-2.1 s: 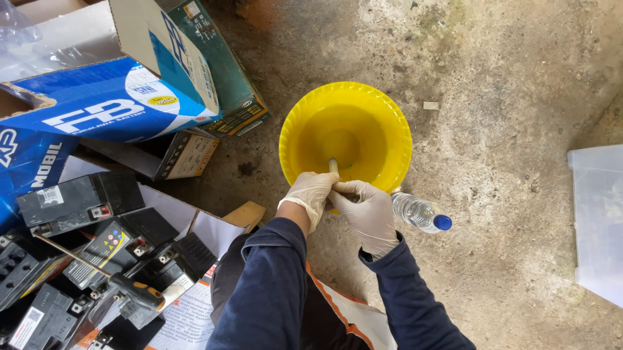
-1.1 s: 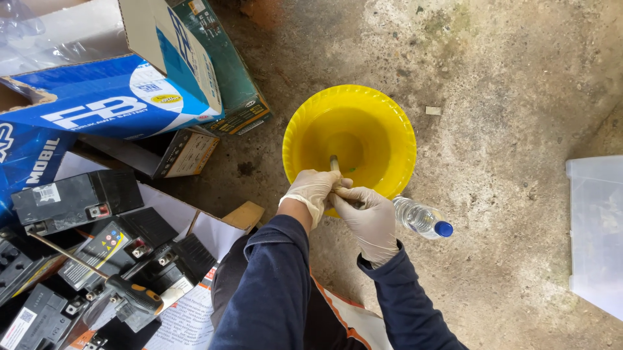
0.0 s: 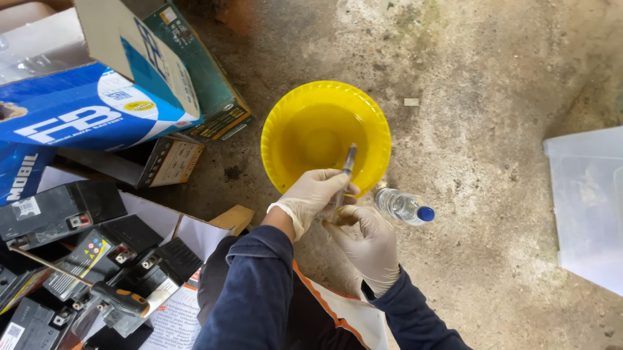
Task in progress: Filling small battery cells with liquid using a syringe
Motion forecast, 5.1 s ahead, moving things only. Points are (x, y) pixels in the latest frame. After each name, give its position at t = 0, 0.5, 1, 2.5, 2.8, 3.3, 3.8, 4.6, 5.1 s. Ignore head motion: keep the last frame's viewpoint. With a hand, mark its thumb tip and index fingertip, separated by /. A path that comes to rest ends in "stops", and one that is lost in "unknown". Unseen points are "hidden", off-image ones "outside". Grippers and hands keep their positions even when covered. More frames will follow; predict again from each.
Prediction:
clear plastic syringe: (345, 175) (423, 206) (437, 205) (328, 183) (322, 177) (320, 168) (317, 174) (319, 172) (323, 167)
left hand: (351, 176)/(354, 180) (409, 224)/(410, 197) (418, 230)/(425, 201) (332, 183)/(327, 185) (333, 178)/(332, 175) (344, 175)/(341, 162) (340, 174)/(343, 168) (346, 174)/(352, 165) (342, 174)/(348, 167)
right hand: (325, 222)/(337, 213) (381, 251)/(414, 206) (411, 240)/(435, 201) (334, 214)/(331, 190) (331, 201)/(329, 172) (336, 183)/(335, 164) (321, 184)/(326, 177) (329, 187)/(338, 181) (337, 187)/(350, 190)

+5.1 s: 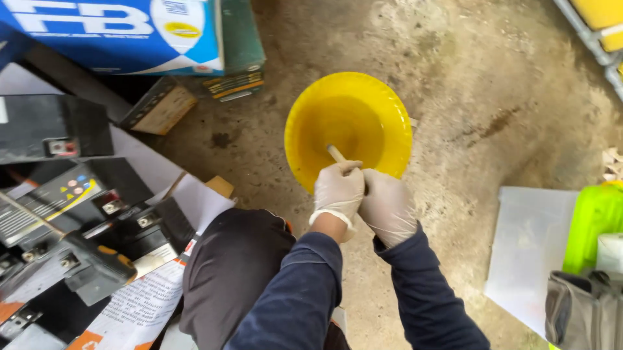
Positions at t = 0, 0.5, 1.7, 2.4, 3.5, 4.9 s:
clear plastic syringe: (340, 159) (338, 154) (335, 159) (330, 163) (367, 168) (444, 236)
left hand: (358, 172)/(362, 166) (355, 163)/(346, 166) (348, 157)/(355, 164) (331, 159)/(346, 167) (361, 190)/(373, 178) (406, 257)/(416, 249)
right hand: (352, 183)/(362, 189) (350, 173)/(353, 191) (348, 184)/(354, 197) (343, 191)/(355, 202) (343, 242)/(359, 250) (397, 261)/(436, 223)

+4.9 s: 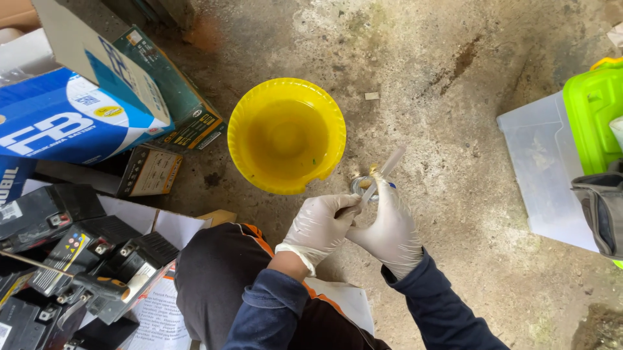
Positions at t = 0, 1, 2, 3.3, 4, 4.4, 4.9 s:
clear plastic syringe: (378, 179) (367, 186) (295, 177) (249, 154) (249, 158) (247, 149) (247, 147)
left hand: (353, 210)/(360, 200) (354, 196)/(351, 179) (305, 185)/(308, 184) (251, 169)/(257, 162) (251, 173)/(250, 155) (253, 168)/(249, 151) (257, 166)/(246, 152)
right hand: (344, 216)/(365, 171) (351, 198)/(352, 184) (289, 224)/(293, 213) (310, 152)/(311, 154) (311, 151)/(312, 157) (317, 147)/(318, 154) (319, 142)/(319, 149)

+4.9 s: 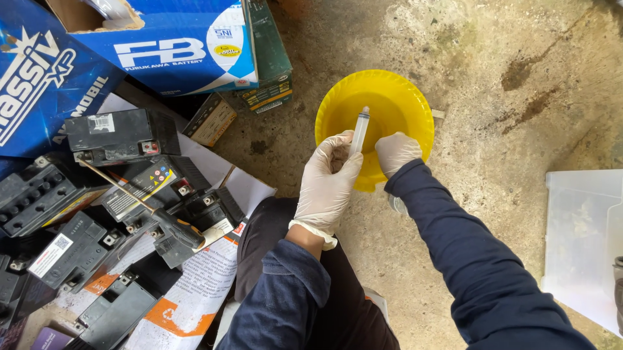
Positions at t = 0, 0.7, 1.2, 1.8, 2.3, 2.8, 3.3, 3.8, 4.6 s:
clear plastic syringe: (359, 134) (358, 133) (358, 132) (359, 133) (352, 135) (349, 144) (350, 144) (354, 145) (356, 148)
needle with green hub: hidden hidden hidden hidden (402, 118) (373, 119) (374, 127) (379, 133) (380, 137)
left hand: (363, 156)/(355, 138) (362, 155)/(354, 138) (360, 155)/(352, 138) (360, 154)/(353, 137) (355, 153)/(348, 138) (343, 160)/(344, 145) (338, 156)/(344, 142) (341, 154)/(349, 143) (342, 155)/(352, 148)
right hand: (392, 146)/(388, 152) (388, 144)/(385, 145) (385, 148)/(387, 133) (389, 134)/(390, 132) (394, 122)/(395, 103) (373, 128)/(373, 111) (375, 128)/(371, 122) (382, 133)/(380, 122) (381, 138)/(381, 134)

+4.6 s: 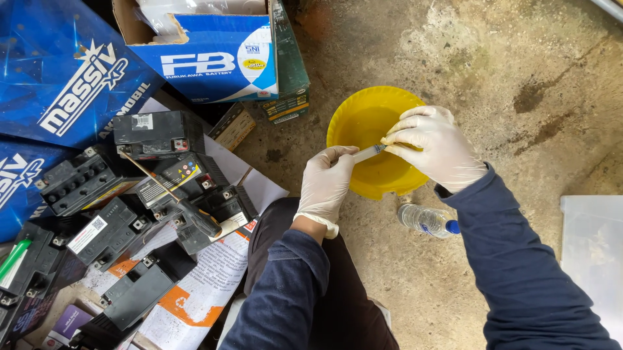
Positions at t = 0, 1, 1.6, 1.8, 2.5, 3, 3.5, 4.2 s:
clear plastic syringe: (364, 155) (369, 161) (372, 163) stops
needle with green hub: (386, 146) (394, 153) (397, 156) (396, 158) (396, 161) (398, 160) (401, 158) (405, 157)
left hand: (351, 160)/(360, 155) (353, 162)/(364, 157) (355, 165)/(363, 153) (358, 164)/(366, 150) (356, 165)/(363, 149) (357, 165)/(362, 147) (358, 163)/(363, 143) (360, 162)/(364, 142)
right hand: (387, 147)/(388, 143) (394, 153)/(395, 151) (397, 158)/(397, 153) (396, 159)/(396, 155) (398, 164)/(399, 161) (399, 162)/(399, 159) (401, 158)/(403, 155) (403, 159)/(402, 147)

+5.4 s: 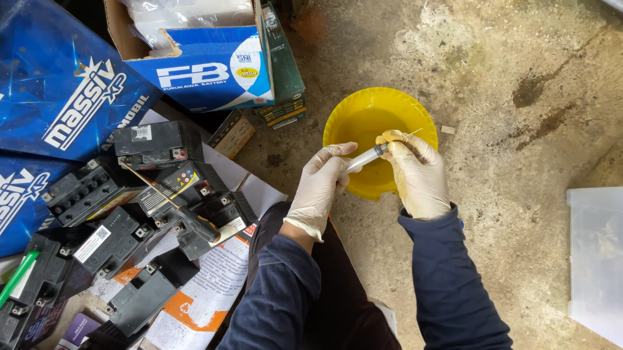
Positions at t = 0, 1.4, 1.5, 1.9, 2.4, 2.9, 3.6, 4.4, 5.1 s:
clear plastic syringe: (363, 158) (367, 149) (368, 148) (369, 151) (372, 155) (374, 157) (376, 153) (169, 240) outside
needle with green hub: (393, 144) (395, 134) (395, 132) (398, 134) (402, 136) (404, 139) (404, 137) (155, 199) outside
left hand: (346, 165)/(353, 147) (352, 154)/(349, 134) (352, 154)/(348, 133) (350, 154)/(348, 133) (351, 153)/(356, 138) (352, 154)/(360, 141) (360, 161)/(354, 136) (160, 267)/(160, 233) outside
right hand: (389, 145)/(391, 134) (391, 129)/(390, 121) (392, 128)/(393, 119) (394, 128)/(394, 122) (398, 128)/(399, 121) (404, 138)/(413, 112) (398, 132)/(410, 119) (261, 183)/(254, 158) outside

